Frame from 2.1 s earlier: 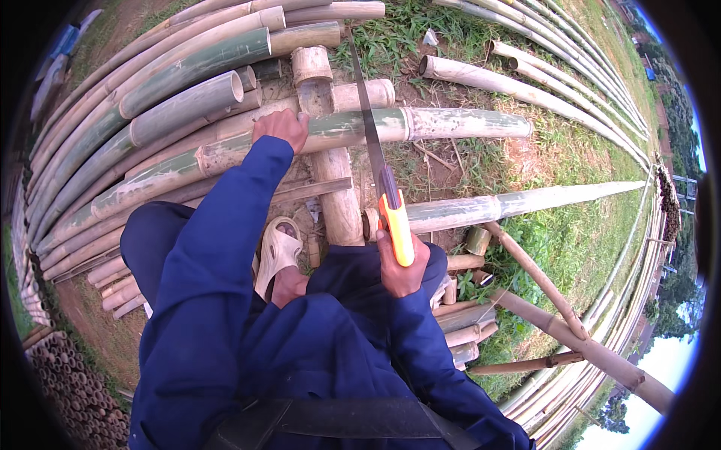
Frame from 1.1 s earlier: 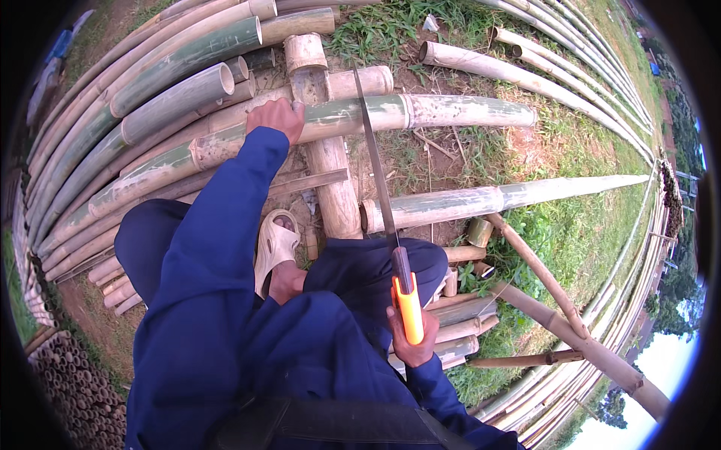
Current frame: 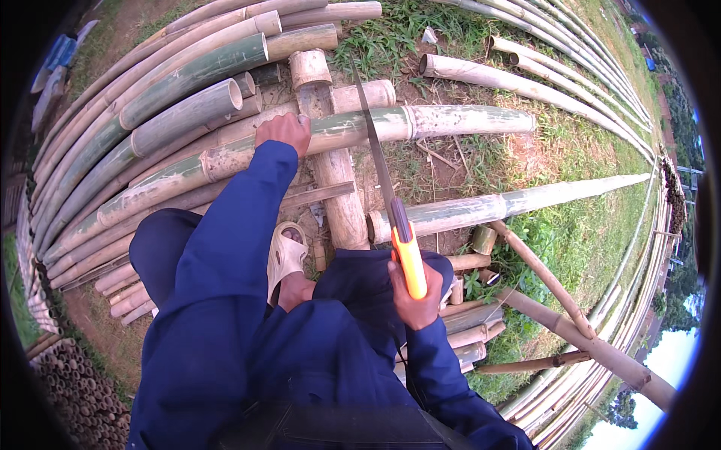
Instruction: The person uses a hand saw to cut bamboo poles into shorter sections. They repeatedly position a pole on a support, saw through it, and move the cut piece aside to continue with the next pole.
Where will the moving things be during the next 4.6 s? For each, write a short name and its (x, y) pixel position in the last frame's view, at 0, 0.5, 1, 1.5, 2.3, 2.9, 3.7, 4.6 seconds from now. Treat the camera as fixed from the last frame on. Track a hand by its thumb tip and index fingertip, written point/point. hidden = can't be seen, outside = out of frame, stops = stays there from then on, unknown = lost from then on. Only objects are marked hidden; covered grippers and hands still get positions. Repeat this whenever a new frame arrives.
hand saw with orange handle: (395, 205) (392, 187) (384, 156) (383, 142) (406, 262) (393, 199) (380, 144) (382, 154)
right hand: (389, 264)/(393, 263) (386, 251)/(391, 256) (381, 224)/(385, 230) (377, 206)/(381, 214) (397, 313)/(404, 294) (389, 264)/(392, 258) (378, 207)/(384, 214) (379, 224)/(383, 228)

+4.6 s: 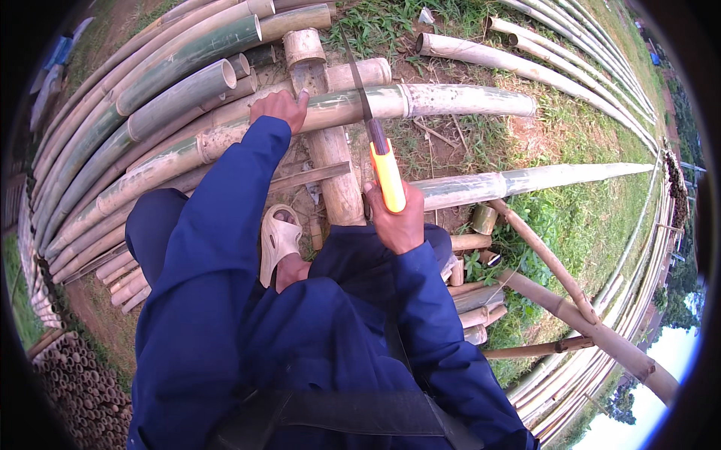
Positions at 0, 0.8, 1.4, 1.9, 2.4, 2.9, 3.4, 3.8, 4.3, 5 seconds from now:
hand saw with orange handle: (374, 125) (398, 212) (378, 135) (380, 141) (378, 137) (377, 138) (382, 148) (395, 198) (386, 168) (385, 175)
right hand: (371, 195)/(376, 200) (392, 266)/(397, 254) (376, 206)/(381, 212) (378, 206)/(384, 217) (376, 205)/(381, 211) (375, 204)/(378, 209) (378, 216)/(382, 218) (389, 258)/(393, 248) (385, 234)/(390, 225) (380, 233)/(385, 225)

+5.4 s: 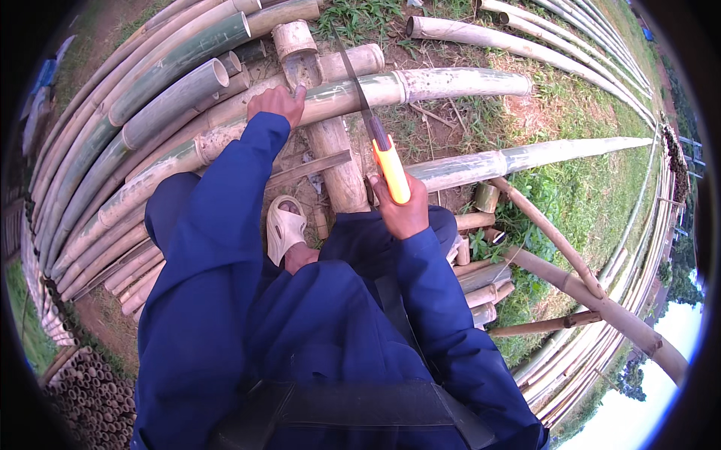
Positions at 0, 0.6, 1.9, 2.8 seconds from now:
hand saw with orange handle: (374, 120) (403, 206) (390, 187) (392, 181)
right hand: (378, 195)/(384, 197) (396, 253)/(400, 237) (386, 235)/(390, 238) (388, 237)/(392, 229)

